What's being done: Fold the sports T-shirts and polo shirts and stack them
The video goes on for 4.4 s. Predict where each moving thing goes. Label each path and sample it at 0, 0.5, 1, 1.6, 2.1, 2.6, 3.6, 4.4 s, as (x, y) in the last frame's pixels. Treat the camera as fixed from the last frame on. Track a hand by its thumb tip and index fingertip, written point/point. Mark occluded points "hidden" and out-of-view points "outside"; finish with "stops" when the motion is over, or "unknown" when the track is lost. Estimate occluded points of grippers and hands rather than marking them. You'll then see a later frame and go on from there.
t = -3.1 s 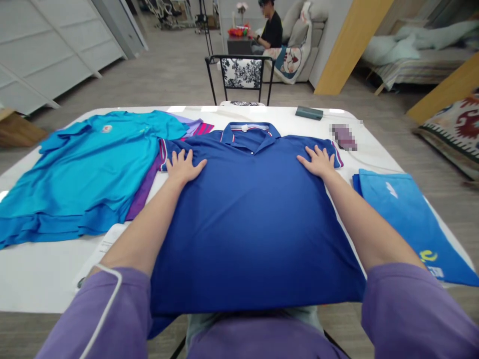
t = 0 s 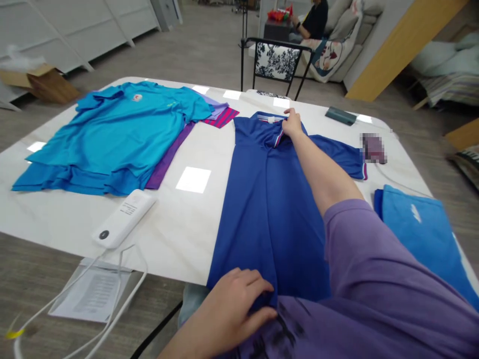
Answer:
navy blue polo shirt: (278, 204) (288, 213) (280, 212) (277, 203) (284, 194) (283, 195) (264, 189) (260, 187)
left hand: (274, 311)/(276, 293) (265, 280)/(267, 238) (276, 143)/(269, 133) (279, 133)/(274, 120) (367, 317)/(359, 286) (367, 316)/(358, 306) (284, 262)/(300, 265) (264, 257)/(273, 232)
right hand: (284, 121)/(285, 112) (270, 170)/(271, 150) (295, 151)/(302, 138) (308, 137)/(315, 128) (364, 170)/(363, 178) (353, 150)/(359, 147) (278, 109)/(282, 105) (244, 124)/(247, 117)

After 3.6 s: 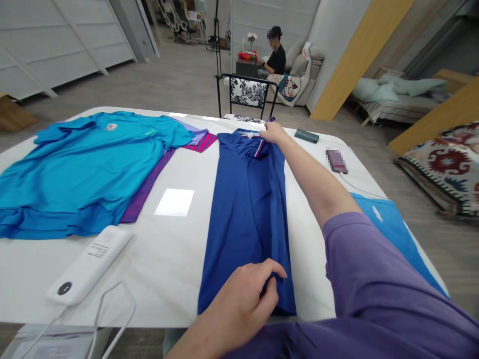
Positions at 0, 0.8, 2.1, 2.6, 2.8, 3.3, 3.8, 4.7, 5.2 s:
navy blue polo shirt: (249, 209) (244, 207) (247, 203) (246, 211) (246, 211) (251, 247) (258, 244) (248, 213) (240, 198)
left hand: (273, 282)/(288, 282) (255, 280)/(261, 252) (259, 288)/(262, 248) (219, 328)/(223, 277) (202, 320)/(221, 294) outside (216, 241)/(216, 233) (231, 171)/(216, 165) unknown
right hand: (253, 134)/(257, 130) (224, 148)/(227, 141) (265, 146)/(267, 141) (261, 237)/(257, 211) (279, 337)/(268, 288) outside (327, 248)/(314, 238) (269, 171)/(283, 168) (289, 170)/(294, 168)

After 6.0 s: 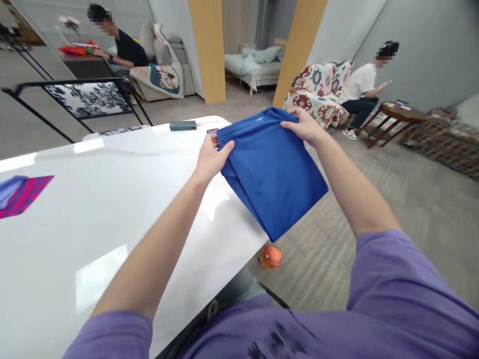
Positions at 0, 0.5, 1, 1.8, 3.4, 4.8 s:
navy blue polo shirt: (271, 170) (267, 186) (270, 174) stops
turquoise T-shirt with white print: outside outside outside outside hidden (138, 247)
left hand: (235, 143)/(221, 137) (268, 210)/(255, 184) outside outside (207, 254)/(203, 239) (89, 356)/(64, 326)
right hand: (277, 125)/(284, 116) (254, 170)/(253, 160) (145, 204)/(148, 197) outside unknown

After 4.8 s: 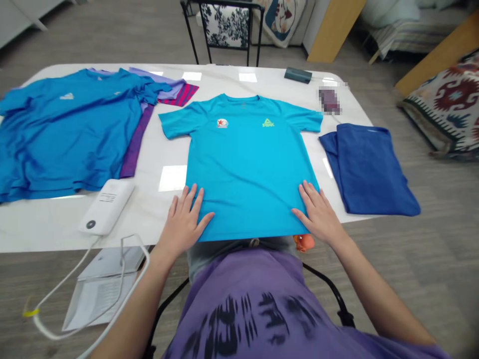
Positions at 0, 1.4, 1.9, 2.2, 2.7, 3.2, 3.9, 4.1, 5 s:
turquoise T-shirt with white print: (249, 165) (238, 172) (247, 169) (258, 168) (275, 169) (269, 174) (261, 170) (266, 168) (265, 173)
left hand: (210, 210)/(202, 186) (186, 237)/(187, 236) (197, 237)/(199, 234) (225, 235)/(229, 232) (264, 241)/(266, 237) (246, 204)/(247, 180) (249, 215)/(242, 181) (251, 225)/(250, 193) (310, 131)/(306, 128)
right hand: (294, 208)/(301, 180) (144, 113)/(157, 108) (153, 99)/(163, 103) (215, 61)/(219, 75) (269, 111)/(270, 100) (229, 94)/(232, 96) (215, 91)/(217, 88) (223, 126)/(222, 117) (329, 225)/(332, 225)

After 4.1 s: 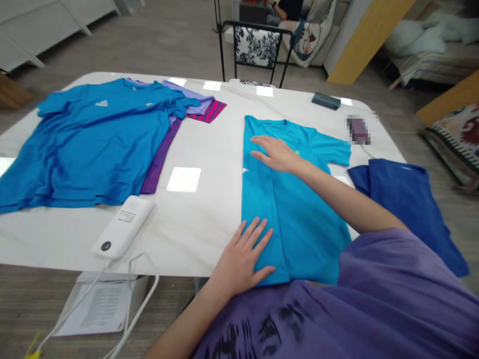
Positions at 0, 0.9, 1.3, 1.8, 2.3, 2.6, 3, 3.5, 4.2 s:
turquoise T-shirt with white print: (292, 199) (282, 200) (285, 205) (281, 201) (272, 198) (276, 201) stops
left hand: (276, 268)/(276, 230) (343, 166)/(338, 161) (349, 159)/(343, 151) (297, 109)/(290, 124) (262, 134)/(252, 125) (275, 161)/(269, 147) (272, 163)/(265, 147) (273, 164)/(261, 147) (300, 260)/(290, 256)
right hand: (253, 153)/(251, 141) (363, 278)/(364, 277) (362, 287)/(368, 276) (344, 291)/(360, 273) (309, 290)/(302, 271) (309, 160)/(302, 152) (279, 139)/(284, 126) (290, 162)/(291, 153) (266, 155)/(269, 152)

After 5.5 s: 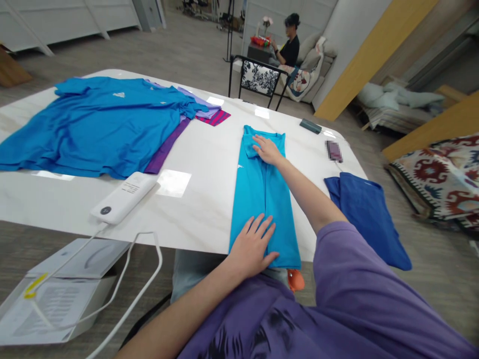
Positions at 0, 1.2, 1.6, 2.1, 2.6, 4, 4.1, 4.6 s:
left hand: (280, 253)/(280, 226) (254, 160)/(252, 150) (255, 162)/(252, 150) (259, 187)/(257, 174) (229, 255)/(254, 246) (258, 169)/(255, 159) (254, 164)/(249, 156) (257, 159)/(250, 154)
right hand: (256, 146)/(254, 138) (285, 136)/(284, 137) (272, 140)/(273, 133) (286, 223)/(277, 203) (296, 261)/(282, 249) (274, 173)/(278, 163) (278, 170)/(285, 163) (286, 165)/(289, 162)

